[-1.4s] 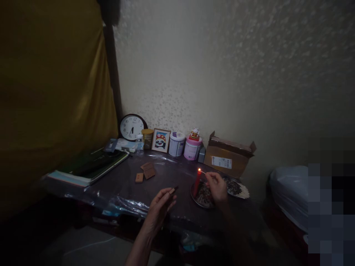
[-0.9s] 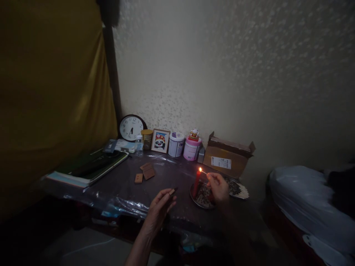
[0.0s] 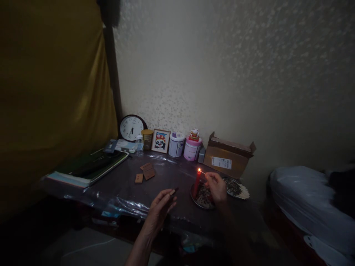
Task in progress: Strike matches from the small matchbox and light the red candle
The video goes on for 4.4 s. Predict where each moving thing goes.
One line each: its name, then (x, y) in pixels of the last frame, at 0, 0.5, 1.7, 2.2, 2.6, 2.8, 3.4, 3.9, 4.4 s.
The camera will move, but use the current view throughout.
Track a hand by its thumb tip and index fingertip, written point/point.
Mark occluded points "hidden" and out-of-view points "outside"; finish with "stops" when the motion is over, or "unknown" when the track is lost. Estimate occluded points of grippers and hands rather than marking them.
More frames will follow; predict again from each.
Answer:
small brown matchbox: (174, 191) (173, 192) (170, 192) (171, 193) (171, 194) (171, 194) (176, 197) (180, 198) (179, 199)
wooden match: (202, 172) (204, 173) (225, 192) (224, 213) (243, 205) (252, 203) (246, 191) (243, 188) hidden
left hand: (169, 195)/(171, 192) (169, 195)/(171, 192) (167, 194)/(169, 191) (166, 195)/(169, 192) (167, 196)/(169, 192) (168, 196)/(170, 192) (171, 198)/(173, 195) (174, 201)/(176, 198) (174, 201)/(175, 198)
right hand: (206, 174)/(206, 175) (207, 174)/(207, 176) (230, 193)/(229, 202) (229, 210)/(230, 215) (248, 207)/(246, 209) (258, 206)/(254, 208) (250, 191)/(248, 192) (247, 188)/(245, 190) (250, 185)/(248, 187)

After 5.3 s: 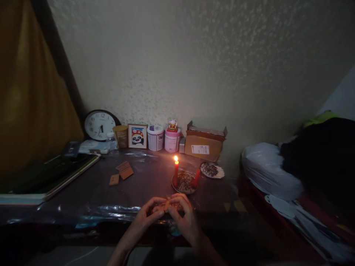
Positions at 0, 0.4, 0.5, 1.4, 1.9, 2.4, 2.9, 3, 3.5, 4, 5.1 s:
small brown matchbox: (167, 205) (170, 209) (171, 209) stops
left hand: (163, 211)/(166, 204) (168, 214)/(169, 205) (168, 214)/(169, 206) (171, 219)/(172, 210) stops
right hand: (171, 207)/(169, 205) (172, 213)/(172, 207) (172, 214)/(172, 208) (174, 216)/(173, 213) stops

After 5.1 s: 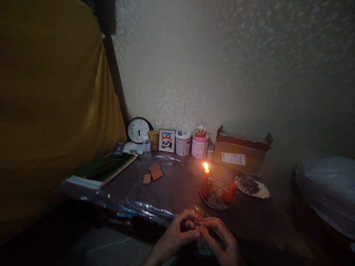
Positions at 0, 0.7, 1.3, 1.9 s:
small brown matchbox: (201, 228) (200, 225) (196, 219) (195, 218)
left hand: (201, 236)/(200, 223) (199, 232)/(199, 221) (195, 226)/(195, 217) (194, 223)/(193, 216)
right hand: (205, 234)/(203, 229) (203, 230)/(202, 224) (200, 222)/(198, 218) (199, 220)/(197, 217)

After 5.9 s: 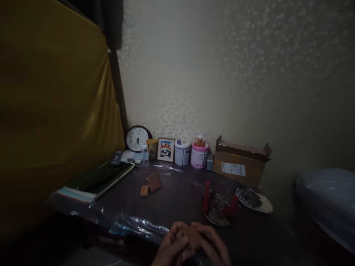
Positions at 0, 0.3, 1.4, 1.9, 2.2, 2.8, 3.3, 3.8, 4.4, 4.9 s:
left hand: (187, 236)/(187, 230) (188, 239)/(186, 233) (188, 237)/(185, 232) (190, 239)/(187, 235) (189, 237)/(187, 236) (187, 235)/(184, 239) (185, 233)/(182, 233) (194, 244)/(191, 220) (198, 251)/(195, 227) (198, 249)/(194, 225)

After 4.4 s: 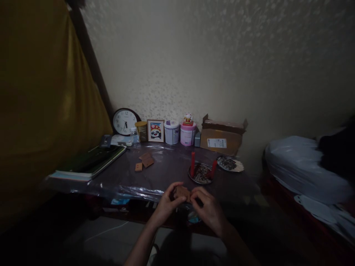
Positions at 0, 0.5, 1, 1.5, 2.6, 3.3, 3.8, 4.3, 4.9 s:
wooden match: hidden (192, 197) (195, 190) (197, 191) (191, 194) (193, 195) hidden hidden hidden
left hand: (185, 198)/(183, 184) (185, 196)/(183, 183) (178, 189)/(175, 177) (179, 192)/(178, 179) (178, 190)/(179, 181) (177, 191)/(179, 181) (177, 191)/(178, 181) stops
right hand: (195, 199)/(192, 202) (197, 199)/(194, 201) (201, 193)/(195, 190) (198, 193)/(199, 194) (191, 196)/(195, 198) (193, 194)/(198, 195) (192, 194)/(195, 195) (190, 196)/(194, 198) (191, 197)/(194, 198)

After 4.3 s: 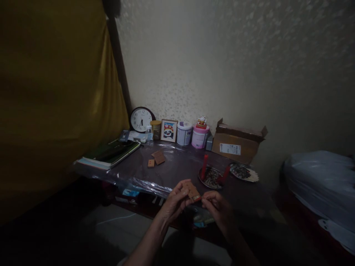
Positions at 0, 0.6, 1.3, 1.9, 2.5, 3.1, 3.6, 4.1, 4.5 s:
left hand: (188, 190)/(189, 181) (187, 189)/(191, 181) (189, 191)/(193, 183) (190, 188)/(192, 184) (190, 188)/(192, 183) (197, 197)/(196, 185) (192, 192)/(193, 184) (192, 192)/(196, 186) (194, 192)/(197, 187)
right hand: (202, 199)/(205, 201) (202, 200)/(204, 201) (202, 199)/(203, 201) (202, 197)/(203, 199) (202, 196)/(203, 198) (202, 196)/(203, 199) (210, 189)/(211, 192) (216, 187)/(214, 187) (213, 190)/(209, 188)

